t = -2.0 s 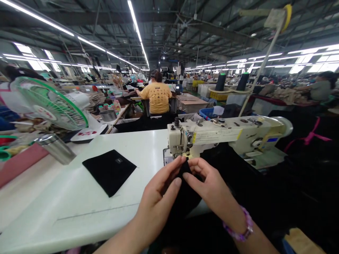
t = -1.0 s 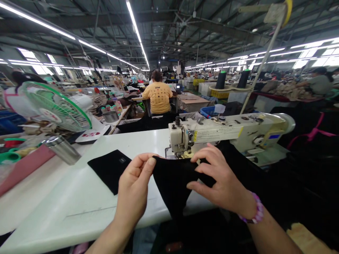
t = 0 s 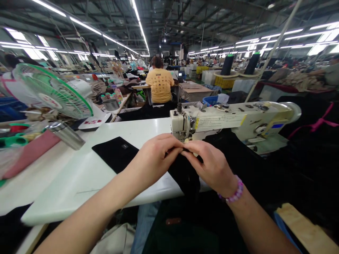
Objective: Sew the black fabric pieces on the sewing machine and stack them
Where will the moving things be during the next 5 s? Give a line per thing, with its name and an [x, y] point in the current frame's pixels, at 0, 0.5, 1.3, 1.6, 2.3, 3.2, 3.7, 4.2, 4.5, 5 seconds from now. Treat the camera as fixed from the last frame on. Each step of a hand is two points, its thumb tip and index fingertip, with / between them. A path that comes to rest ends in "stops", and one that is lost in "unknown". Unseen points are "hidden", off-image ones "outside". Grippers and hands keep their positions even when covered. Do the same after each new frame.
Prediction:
black fabric piece with small label: [184, 173] [166, 183] [164, 180] [165, 170] [164, 182] [171, 175] [170, 174] [171, 173] [173, 168] [171, 169]
left hand: [182, 149]/[185, 156] [168, 135]/[169, 137] [163, 136]/[162, 137] [156, 133]/[153, 134] [169, 148]/[170, 151] [175, 147]/[174, 149] [176, 146]/[174, 150] [175, 145]/[174, 148] [169, 152]/[170, 149] [166, 206]/[164, 210]
right hand: [186, 154]/[181, 147] [181, 186]/[179, 195] [188, 200]/[193, 196] [201, 191]/[200, 194] [180, 173]/[178, 165] [182, 165]/[178, 161] [182, 165]/[178, 160] [183, 164]/[178, 160] [188, 169]/[179, 164] [171, 194]/[164, 195]

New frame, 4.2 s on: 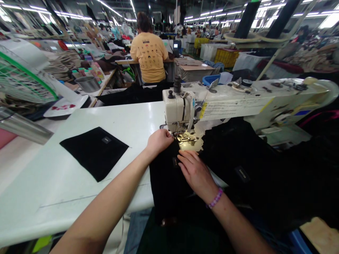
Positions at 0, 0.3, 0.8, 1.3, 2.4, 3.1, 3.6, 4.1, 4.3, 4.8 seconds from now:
black fabric piece with small label: [166, 174] [169, 172] [165, 176] [157, 180] [158, 179] [155, 179] [167, 176] stops
left hand: [171, 138]/[170, 141] [162, 151]/[164, 146] [161, 222]/[158, 227] [151, 227]/[153, 240] [153, 226]/[155, 238] [150, 230]/[154, 242] [148, 223]/[156, 238] [149, 224]/[156, 244] [150, 224]/[155, 244] [149, 224]/[156, 237]
right hand: [181, 163]/[174, 158] [188, 171]/[176, 166] [167, 213]/[156, 217] [169, 218]/[151, 224] [167, 218]/[156, 223] [165, 222]/[149, 225] [196, 195]/[190, 185] [188, 197]/[192, 185] [188, 196]/[188, 185] [183, 194]/[185, 181]

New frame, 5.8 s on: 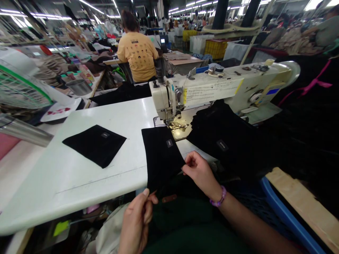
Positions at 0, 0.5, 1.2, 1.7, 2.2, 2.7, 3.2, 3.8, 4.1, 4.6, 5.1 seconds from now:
black fabric piece with small label: [161, 154] [161, 155] [161, 158] [161, 155] [155, 145] [155, 132] [152, 119] [152, 110] [150, 110] [143, 116] [136, 132]
left hand: [150, 188]/[156, 203] [151, 189]/[158, 203] [145, 187]/[142, 187] [179, 173]/[181, 169] [178, 162]/[181, 152] [175, 153]/[176, 142] [172, 149]/[174, 147] [168, 137]/[169, 136] [166, 131]/[166, 132] [164, 133]/[162, 124] [137, 129]/[134, 130]
right hand: [184, 168]/[187, 165] [185, 168]/[183, 165] [181, 165]/[186, 175] [186, 162]/[186, 171] [186, 171]/[180, 174] [182, 162]/[176, 164] [176, 148]/[170, 149] [171, 137]/[165, 138] [171, 141]/[166, 140] [171, 150]/[166, 147] [194, 154]/[186, 150]

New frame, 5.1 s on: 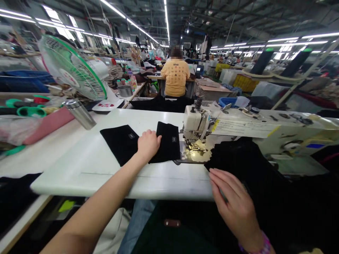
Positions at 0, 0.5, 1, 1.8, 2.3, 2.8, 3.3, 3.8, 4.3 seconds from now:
black fabric piece with small label: [165, 143] [138, 128] [125, 137] [114, 138] stops
black fabric piece with small label: [244, 171] [244, 171] [244, 171] [249, 170] [265, 179] [268, 181] [273, 183] [224, 179] [184, 193]
left hand: [161, 138]/[158, 138] [133, 127]/[129, 125] [134, 143]/[126, 137] [208, 180]/[208, 176] [261, 171]/[248, 158] [250, 154]/[245, 142] [260, 173]/[245, 145] [201, 178]/[211, 162] [195, 179]/[205, 168]
right hand: [214, 184]/[207, 177] [214, 196]/[206, 186] [234, 186]/[234, 175] [249, 179]/[247, 177] [280, 189]/[265, 184] unknown

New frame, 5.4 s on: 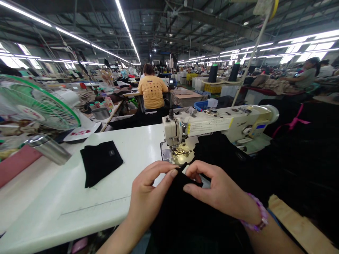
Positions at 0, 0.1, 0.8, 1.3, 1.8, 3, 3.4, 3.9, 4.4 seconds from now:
black fabric piece with small label: [177, 205] [173, 206] [165, 197] [173, 193] [169, 187] [167, 186] [166, 185] [166, 182] [167, 177]
left hand: [174, 171]/[177, 174] [169, 169]/[172, 172] [137, 162]/[137, 161] [166, 170]/[176, 154] [174, 162]/[181, 159] [170, 153]/[170, 157] [170, 153]/[170, 156] [170, 152]/[169, 156] [160, 174]/[161, 166]
right hand: [186, 187]/[188, 184] [186, 194]/[189, 193] [192, 172]/[189, 171] [186, 165]/[184, 156] [180, 168]/[180, 158] [179, 172]/[174, 168] [178, 170]/[174, 166] [178, 170]/[173, 166] [184, 180]/[174, 174]

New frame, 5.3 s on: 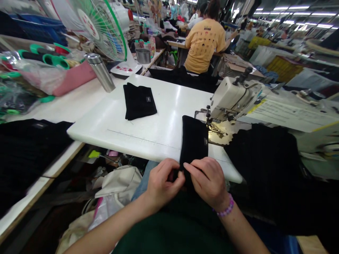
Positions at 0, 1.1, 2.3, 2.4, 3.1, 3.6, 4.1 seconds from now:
black fabric piece with small label: [194, 141] [196, 145] [199, 143] [201, 142] [196, 136] [196, 123] [197, 114]
left hand: [179, 170]/[181, 174] [179, 168]/[177, 175] [209, 172]/[209, 170] [210, 171]/[210, 169] [204, 164]/[207, 160] [205, 148]/[207, 145] [205, 134]/[206, 133]
right hand: [193, 170]/[184, 166] [211, 168]/[211, 166] [218, 169]/[214, 167] [219, 172]/[218, 164] [214, 161]/[207, 159] [210, 145]/[205, 144] [207, 135]/[203, 135]

